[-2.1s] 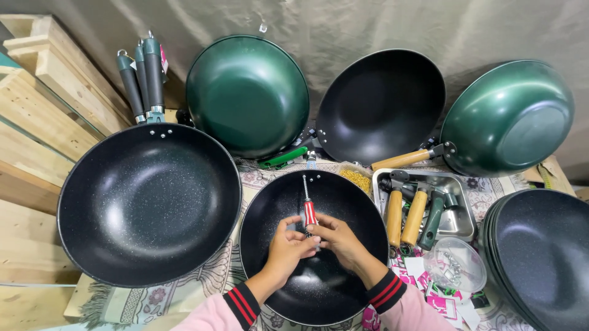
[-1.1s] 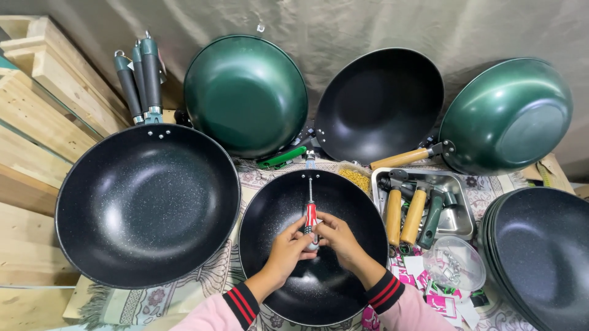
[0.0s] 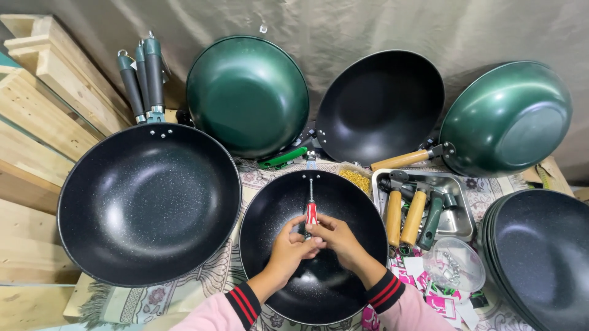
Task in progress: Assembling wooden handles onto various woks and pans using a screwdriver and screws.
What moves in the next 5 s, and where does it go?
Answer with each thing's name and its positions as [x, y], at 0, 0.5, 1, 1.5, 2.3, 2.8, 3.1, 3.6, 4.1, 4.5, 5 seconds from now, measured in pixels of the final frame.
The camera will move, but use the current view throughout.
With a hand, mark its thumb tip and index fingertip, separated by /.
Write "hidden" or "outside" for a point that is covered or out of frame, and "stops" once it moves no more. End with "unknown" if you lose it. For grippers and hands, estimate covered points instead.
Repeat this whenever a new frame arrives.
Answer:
right hand: [307, 227]/[303, 218] [308, 229]/[304, 217] [308, 230]/[305, 218] [308, 230]/[307, 216] [313, 223]/[306, 219] [311, 222]/[307, 215] [313, 224]/[308, 214] [312, 224]/[309, 212] [312, 221]/[309, 214] stops

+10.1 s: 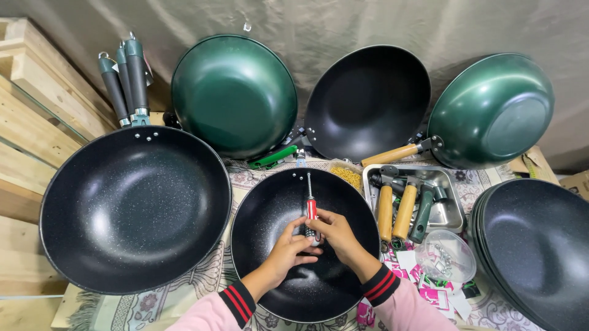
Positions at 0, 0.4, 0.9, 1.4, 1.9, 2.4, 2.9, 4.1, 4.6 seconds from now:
red and white flag-pattern screwdriver: [311, 209] [311, 209] [309, 209] [310, 210] [314, 211] [331, 206] [400, 183] [393, 195] [392, 198]
black speckled wok without a handle: [305, 246] [305, 246] [305, 246] [305, 246] [305, 246] [305, 246] [305, 246] [299, 246] [294, 253]
left hand: [312, 238]/[309, 217] [318, 240]/[307, 221] [318, 243]/[306, 221] [316, 240]/[306, 220] [314, 239]/[300, 215] [327, 242]/[315, 201] [386, 207]/[382, 179] [339, 192]/[338, 172] [345, 197]/[333, 173]
right hand: [308, 223]/[303, 216] [305, 222]/[303, 217] [301, 228]/[301, 214] [303, 225]/[300, 217] [304, 224]/[302, 212] [318, 209]/[319, 200] [375, 195]/[381, 180] [360, 210]/[360, 198] [363, 221]/[366, 219]

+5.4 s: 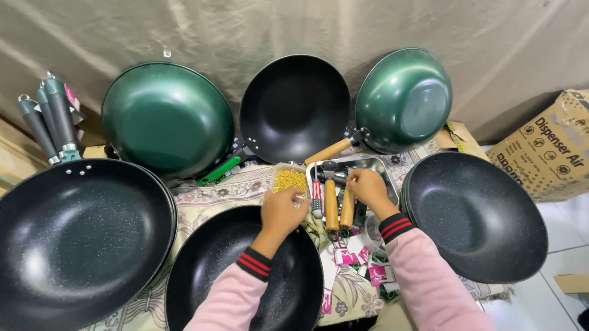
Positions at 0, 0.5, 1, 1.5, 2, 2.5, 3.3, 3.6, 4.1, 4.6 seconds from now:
black tubular pan handle: [337, 177] [334, 178] [332, 180] [344, 155] [344, 138] [301, 204] [287, 208] [295, 211] [291, 231] [323, 192]
left hand: [310, 202]/[303, 195] [347, 207]/[335, 192] [342, 215]/[338, 191] [334, 202]/[337, 183] [340, 199]/[339, 187] [282, 210]/[277, 198] [252, 202]/[251, 198] [262, 213]/[267, 212] [273, 223]/[280, 213] [291, 234]/[295, 223]
right hand: [350, 184]/[348, 184] [344, 186]/[340, 172] [338, 194]/[343, 180] [342, 170]/[347, 161] [339, 151]/[349, 142] [306, 215]/[301, 196] [296, 221]/[296, 197] [295, 220]/[297, 197] [280, 239]/[278, 221] [320, 185]/[336, 158]

